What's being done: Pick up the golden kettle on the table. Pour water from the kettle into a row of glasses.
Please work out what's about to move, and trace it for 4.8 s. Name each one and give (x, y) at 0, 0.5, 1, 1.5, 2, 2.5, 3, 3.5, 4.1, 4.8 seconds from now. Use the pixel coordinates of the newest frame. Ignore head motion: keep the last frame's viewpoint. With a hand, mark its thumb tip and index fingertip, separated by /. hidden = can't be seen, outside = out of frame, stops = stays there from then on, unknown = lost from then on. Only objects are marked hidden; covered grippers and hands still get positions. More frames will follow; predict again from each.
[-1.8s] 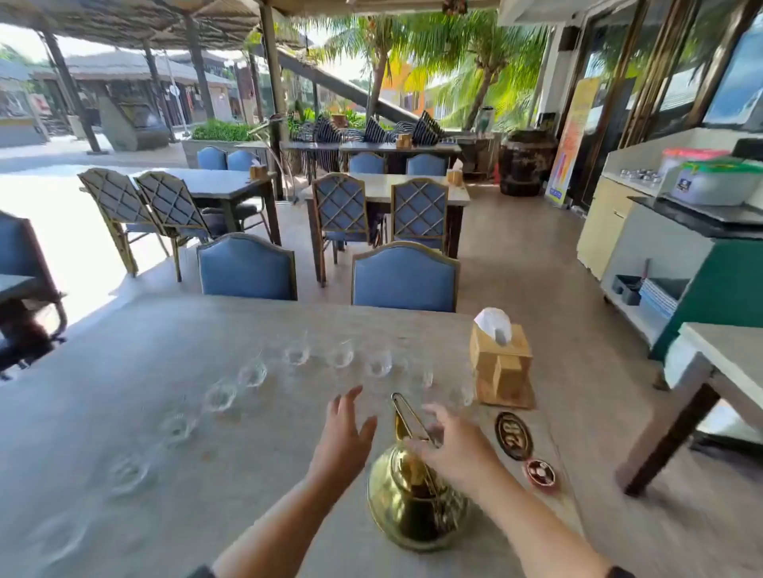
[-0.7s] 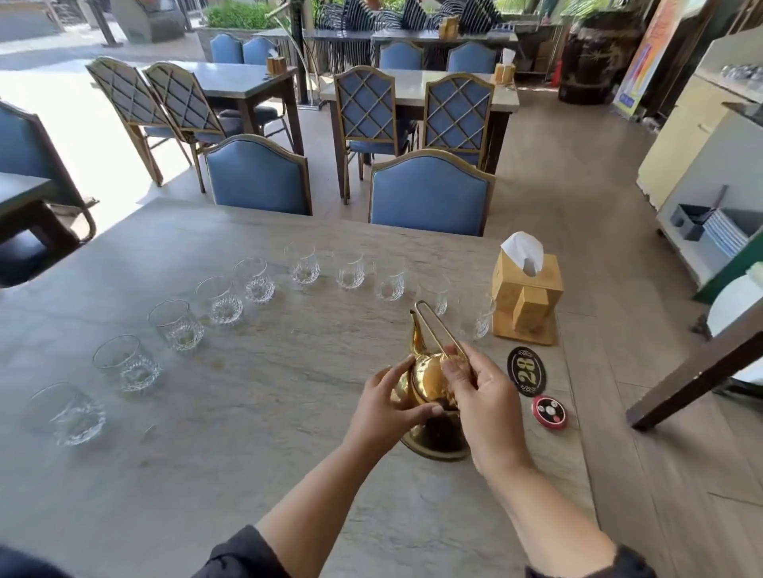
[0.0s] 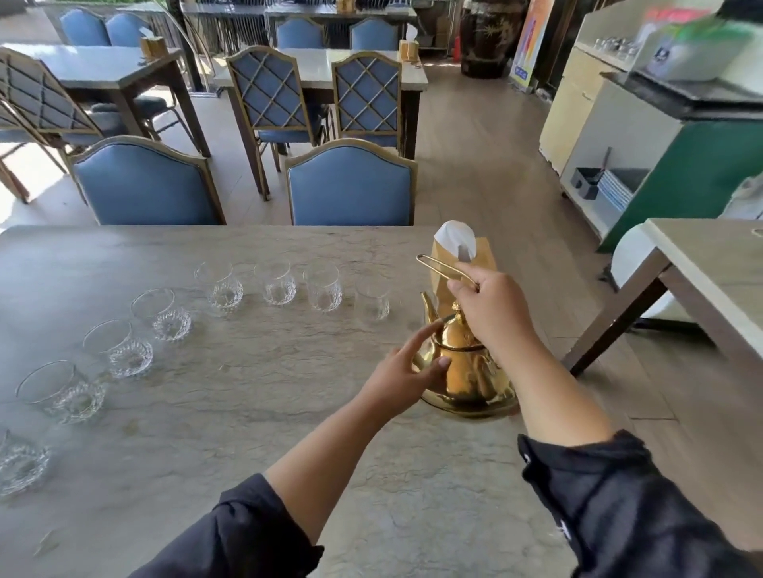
golden kettle: (465, 364) (458, 363) (458, 370) (459, 370) (460, 368) (451, 372) (416, 381) (374, 356) (357, 349) (356, 345)
left hand: (455, 356)/(449, 318) (445, 354)/(439, 321) (445, 355)/(439, 328) (445, 353)/(439, 329) (447, 353)/(439, 328) (437, 353)/(434, 328) (412, 366)/(418, 337) (383, 342)/(380, 311) (352, 325)/(358, 308) (351, 321)/(358, 304)
right hand: (454, 275)/(458, 257) (440, 271)/(428, 263) (439, 271)/(429, 269) (436, 269)/(424, 269) (436, 268)/(425, 266) (433, 268)/(421, 267) (428, 287)/(421, 278) (390, 258)/(385, 250) (362, 249)/(359, 248) (360, 246)/(357, 246)

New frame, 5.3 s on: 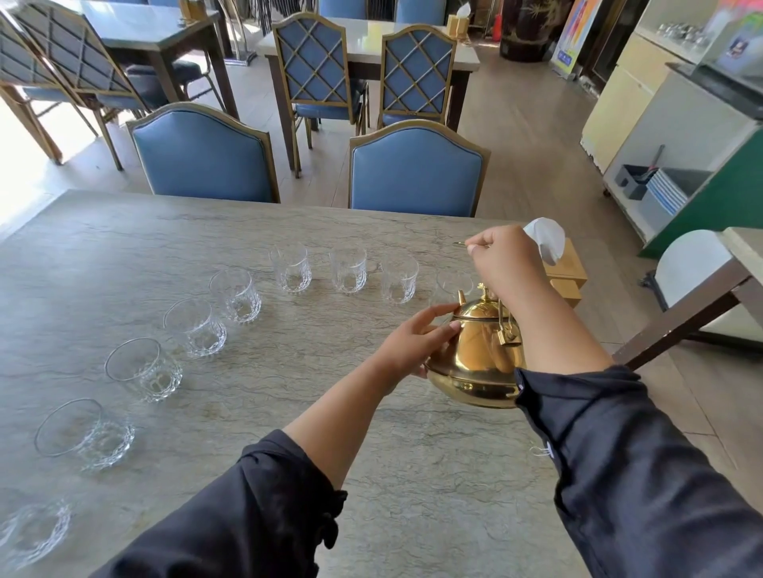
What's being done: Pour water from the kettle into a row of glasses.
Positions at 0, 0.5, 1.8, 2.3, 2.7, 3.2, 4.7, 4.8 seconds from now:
golden kettle: (480, 353) (482, 353) (457, 340) (427, 324) (417, 321) (419, 323) (428, 329) (425, 331)
left hand: (459, 323)/(460, 307) (462, 324)/(462, 309) (433, 326)/(431, 300) (405, 301)/(401, 283) (396, 297)/(396, 282) (394, 302)/(395, 286) (405, 310)/(406, 293) (405, 312)/(406, 294)
right hand: (475, 241)/(468, 240) (477, 242)/(472, 240) (450, 250)/(449, 238) (415, 225)/(407, 220) (409, 220)/(400, 219) (407, 225)/(400, 224) (414, 234)/(408, 231) (416, 237)/(409, 232)

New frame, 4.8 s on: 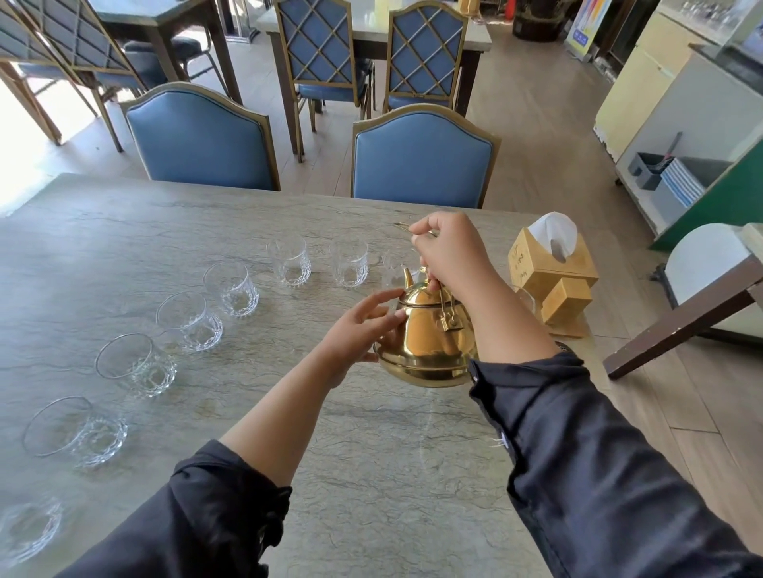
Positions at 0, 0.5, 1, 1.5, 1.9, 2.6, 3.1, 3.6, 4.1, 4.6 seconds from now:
golden kettle: (427, 334) (401, 314) (372, 303) (370, 303) (370, 304) (371, 305) (370, 314) (335, 305) (315, 299) (311, 298)
left hand: (406, 313)/(408, 294) (381, 293)/(375, 271) (347, 284)/(349, 267) (357, 290)/(350, 261) (355, 289)/(350, 261) (360, 289)/(352, 261) (361, 304)/(352, 270) (332, 300)/(315, 262) (309, 289)/(294, 260) (301, 284)/(289, 261)
right hand: (420, 234)/(412, 228) (384, 216)/(376, 206) (355, 198)/(343, 197) (349, 199)/(342, 197) (350, 199)/(343, 195) (350, 202)/(344, 198) (352, 215)/(345, 210) (321, 224)/(314, 203) (283, 208)/(280, 195) (275, 205)/(277, 195)

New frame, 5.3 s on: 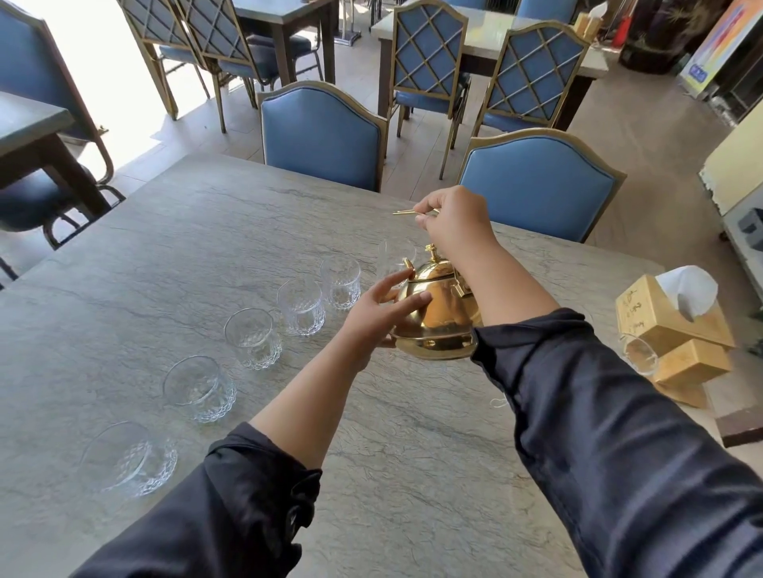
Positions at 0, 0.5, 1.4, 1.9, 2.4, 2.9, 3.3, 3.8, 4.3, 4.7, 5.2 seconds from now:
golden kettle: (436, 309) (434, 309) (434, 321) (407, 324) (402, 317) (405, 317) (406, 317) (409, 317) (409, 318) (413, 326) (390, 351)
left hand: (430, 295)/(417, 269) (429, 295)/(415, 270) (442, 314)/(419, 276) (418, 331)/(380, 284) (406, 318)/(373, 284) (408, 320)/(374, 287) (408, 317)/(376, 285) (410, 321)/(377, 286) (412, 322)/(379, 286) (418, 334)/(383, 288) (399, 366)/(359, 311)
right hand: (421, 209)/(421, 202) (417, 212)/(417, 204) (429, 232)/(425, 218) (382, 236)/(368, 223) (365, 224)/(351, 218) (366, 228)/(353, 221) (367, 226)/(353, 219) (371, 226)/(357, 218) (373, 225)/(360, 219) (391, 240)/(390, 215) (372, 270)/(377, 266)

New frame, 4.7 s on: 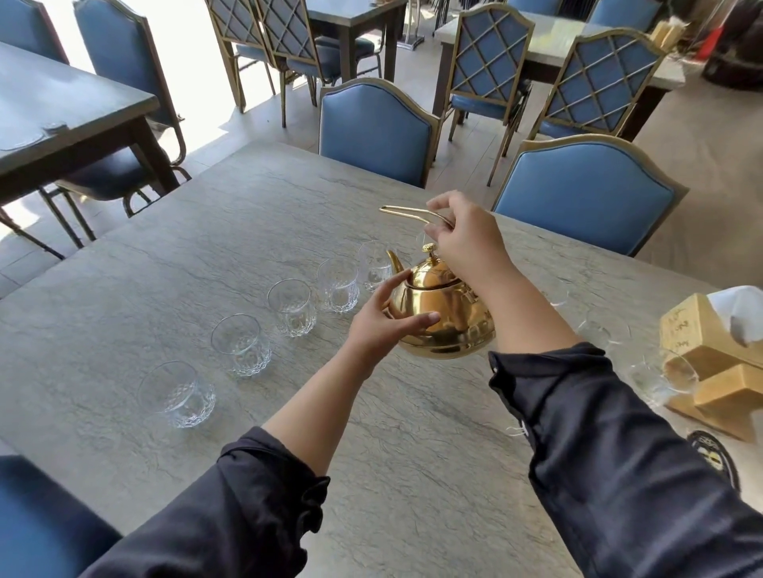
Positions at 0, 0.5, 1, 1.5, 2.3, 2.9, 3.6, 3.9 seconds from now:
golden kettle: (440, 307) (415, 327) (392, 339) (393, 322) (393, 321) (388, 321) (382, 342) (367, 358)
left hand: (445, 315)/(416, 271) (422, 342)/(391, 288) (398, 345)/(367, 302) (390, 332)/(363, 292) (392, 328)/(365, 290) (385, 330)/(361, 292) (378, 352)/(355, 298) (366, 366)/(340, 310)
right hand: (429, 223)/(430, 200) (407, 247)/(413, 246) (360, 246)/(365, 250) (344, 231)/(362, 246) (343, 228)/(360, 232) (337, 229)/(355, 230) (353, 250)/(363, 243) (335, 257)/(337, 257)

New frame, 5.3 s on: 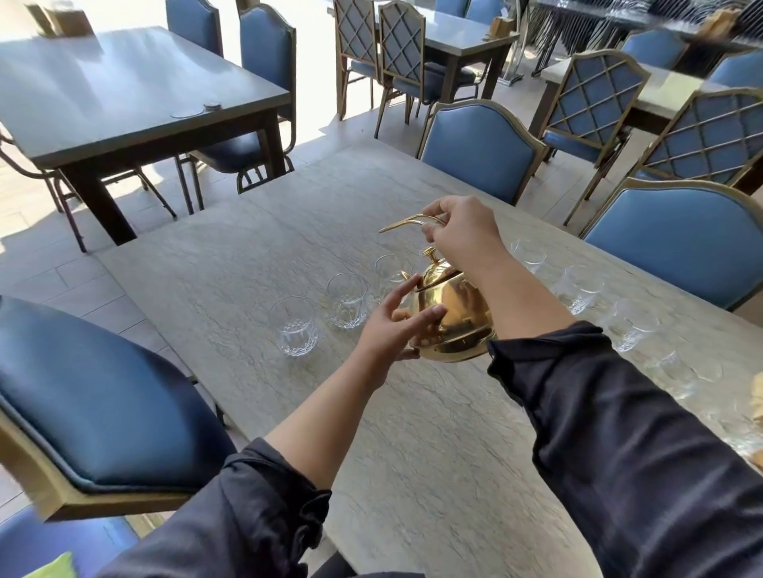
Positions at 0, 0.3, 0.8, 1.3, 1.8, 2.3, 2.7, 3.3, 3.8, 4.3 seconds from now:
golden kettle: (453, 312) (454, 312) (457, 311) (456, 312) (443, 335) (403, 338) (399, 334) (394, 337) stops
left hand: (445, 310)/(424, 276) (445, 312)/(423, 277) (447, 309)/(425, 277) (450, 313)/(426, 276) (448, 342)/(426, 289) (395, 341)/(374, 294) (389, 336)/(372, 294) (383, 335)/(368, 295) stops
right hand: (424, 225)/(426, 209) (423, 224)/(427, 211) (426, 223)/(428, 211) (433, 224)/(433, 210) (445, 252)/(446, 235) (371, 246)/(372, 229) (357, 240)/(361, 226) (352, 246)/(354, 230) stops

